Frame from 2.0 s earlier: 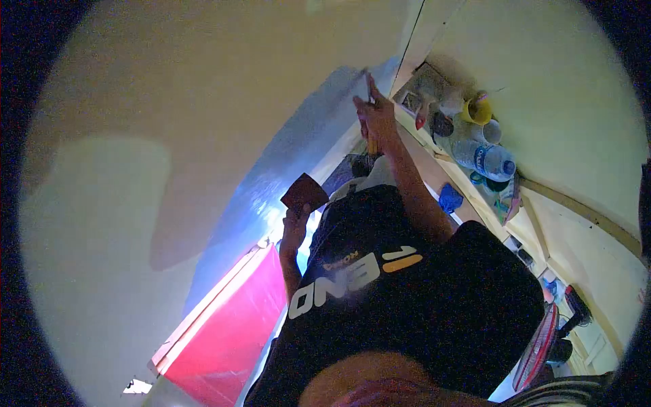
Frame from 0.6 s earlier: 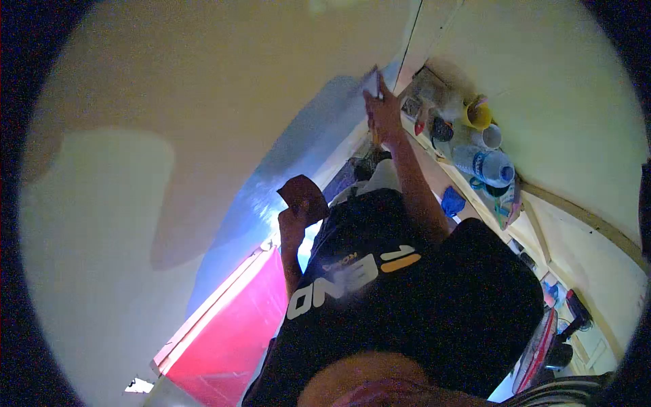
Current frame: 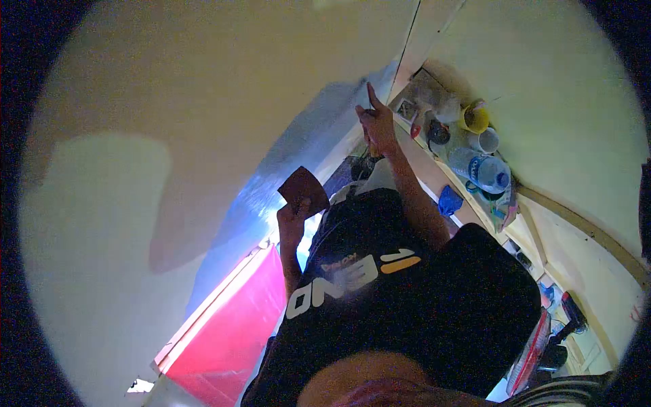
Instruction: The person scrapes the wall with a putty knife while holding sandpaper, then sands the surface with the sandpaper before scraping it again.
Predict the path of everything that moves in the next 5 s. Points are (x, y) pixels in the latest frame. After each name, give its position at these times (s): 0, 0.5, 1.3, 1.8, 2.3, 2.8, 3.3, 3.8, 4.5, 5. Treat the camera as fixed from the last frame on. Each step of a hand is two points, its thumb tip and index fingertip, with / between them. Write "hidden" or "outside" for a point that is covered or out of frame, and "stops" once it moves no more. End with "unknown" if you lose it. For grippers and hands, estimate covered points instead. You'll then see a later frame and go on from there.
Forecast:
putty knife with yellow handle: (370, 115) (374, 108) (356, 111) (362, 108) (356, 111) (347, 124) (364, 103) (360, 113) (377, 104) (368, 118)
right hand: (360, 108)/(374, 84) (361, 105)/(375, 83) (339, 107)/(356, 83) (349, 100)/(364, 78) (342, 102)/(358, 78) (333, 114)/(349, 87) (350, 93)/(367, 73) (348, 103)/(364, 82) (362, 97)/(372, 81) (355, 112)/(370, 91)

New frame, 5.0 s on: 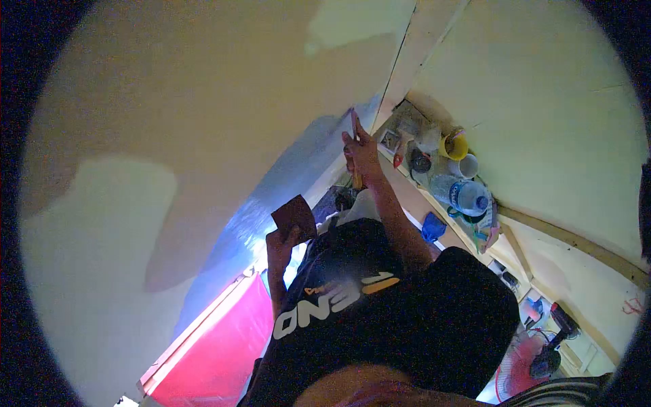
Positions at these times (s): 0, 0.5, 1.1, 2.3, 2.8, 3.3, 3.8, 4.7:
putty knife with yellow handle: (354, 143) (356, 144) (357, 141) (362, 133) (361, 134) (364, 133) (366, 131) (361, 133)
dark red sandpaper sheet: (295, 218) (305, 218) stops
left hand: (297, 230)/(294, 233) (308, 230)/(306, 233) stops
right hand: (343, 137)/(356, 119) (345, 137)/(357, 119) (349, 132)/(361, 113) (352, 123)/(361, 109) (350, 124)/(362, 110) (355, 124)/(365, 109) (360, 123)/(363, 110) (355, 123)/(362, 110)

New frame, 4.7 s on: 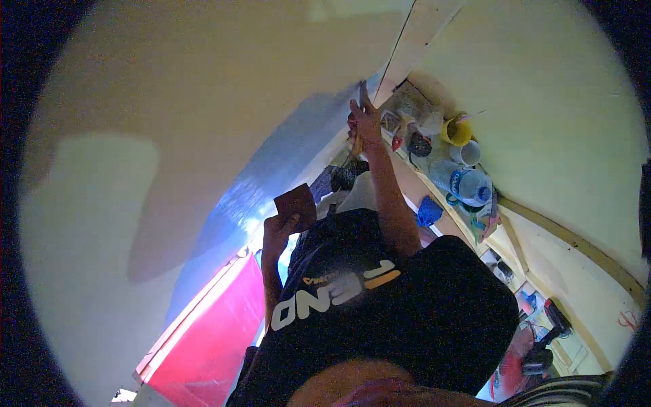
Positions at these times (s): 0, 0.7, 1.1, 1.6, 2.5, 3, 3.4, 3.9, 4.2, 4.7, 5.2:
putty knife with yellow handle: (360, 113) (367, 108) (371, 105) (371, 106) (370, 107) (374, 106) (379, 97) (360, 162) (366, 142) (360, 125) (364, 125)
right hand: (354, 102)/(362, 88) (357, 100)/(364, 87) (368, 93)/(372, 79) (361, 94)/(368, 83) (364, 96)/(362, 88) (370, 92)/(367, 88) (372, 87)/(375, 82) (361, 158)/(354, 159) (356, 139)/(366, 116) (346, 119)/(362, 100) (352, 121)/(366, 101)

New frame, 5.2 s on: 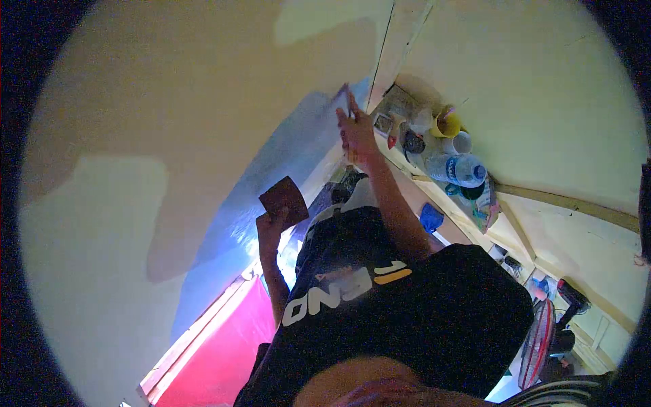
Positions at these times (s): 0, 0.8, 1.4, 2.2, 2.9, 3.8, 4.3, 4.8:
putty knife with yellow handle: (349, 121) (351, 122) (354, 121) (359, 108) (358, 114) (356, 116) (359, 108) (354, 115)
dark red sandpaper sheet: (284, 201) (296, 199) (296, 197) (297, 192) (297, 183) stops
left hand: (287, 211)/(286, 215) (303, 210)/(298, 207) (300, 206)/(296, 204) (300, 200)/(297, 201) (301, 189)/(299, 195) stops
right hand: (337, 117)/(349, 99) (338, 115)/(349, 99) (346, 110)/(355, 92) (348, 100)/(357, 87) (344, 107)/(354, 90) (348, 105)/(356, 92) (350, 100)/(361, 86) (344, 107)/(353, 95)

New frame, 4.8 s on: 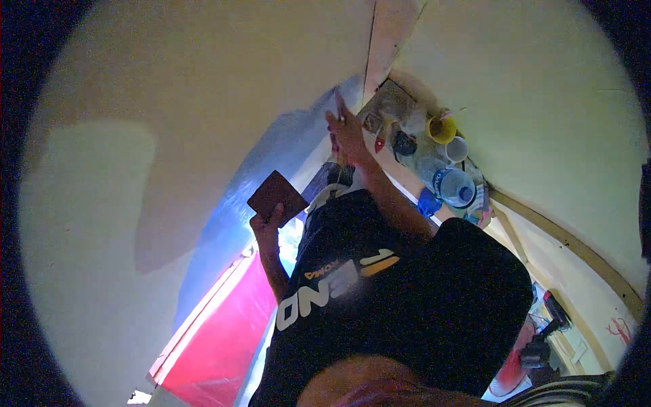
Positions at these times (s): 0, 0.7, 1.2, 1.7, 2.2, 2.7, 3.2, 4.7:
putty knife with yellow handle: (339, 123) (348, 111) (344, 116) (343, 114) (346, 107) (347, 106) (351, 102) (330, 123)
right hand: (327, 116)/(339, 99) (334, 105)/(344, 90) (331, 108)/(343, 93) (332, 104)/(345, 89) (340, 102)/(340, 92) (335, 101)/(341, 89) (337, 97)/(345, 81) (319, 122)/(319, 118)

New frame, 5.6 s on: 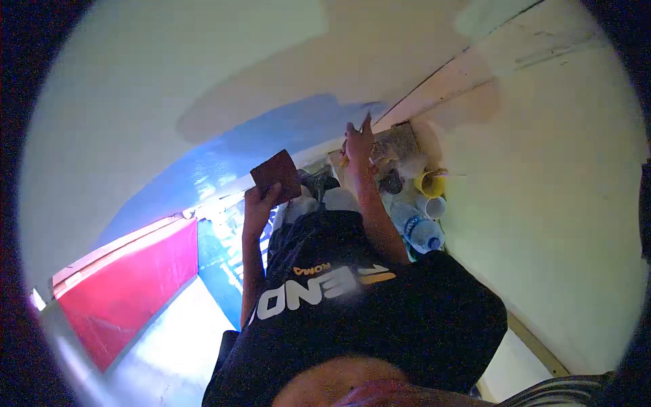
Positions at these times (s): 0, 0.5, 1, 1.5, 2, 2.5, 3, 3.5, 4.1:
putty knife with yellow handle: (358, 137) (337, 152) (325, 192) (376, 147) (362, 126) stops
dark red sandpaper sheet: (277, 177) (282, 174) (282, 161) (286, 171) (275, 173) (281, 167) (287, 162) stops
left hand: (278, 187)/(278, 187) (282, 185)/(284, 184) (276, 173)/(285, 169) (276, 181)/(284, 176) (268, 181)/(271, 181) (272, 172)/(274, 172) (279, 165)/(282, 166) stops
right hand: (345, 128)/(366, 116) (323, 144)/(339, 124) (321, 205)/(317, 175) (376, 151)/(368, 161) (363, 126)/(358, 142) (360, 121)/(357, 140) stops

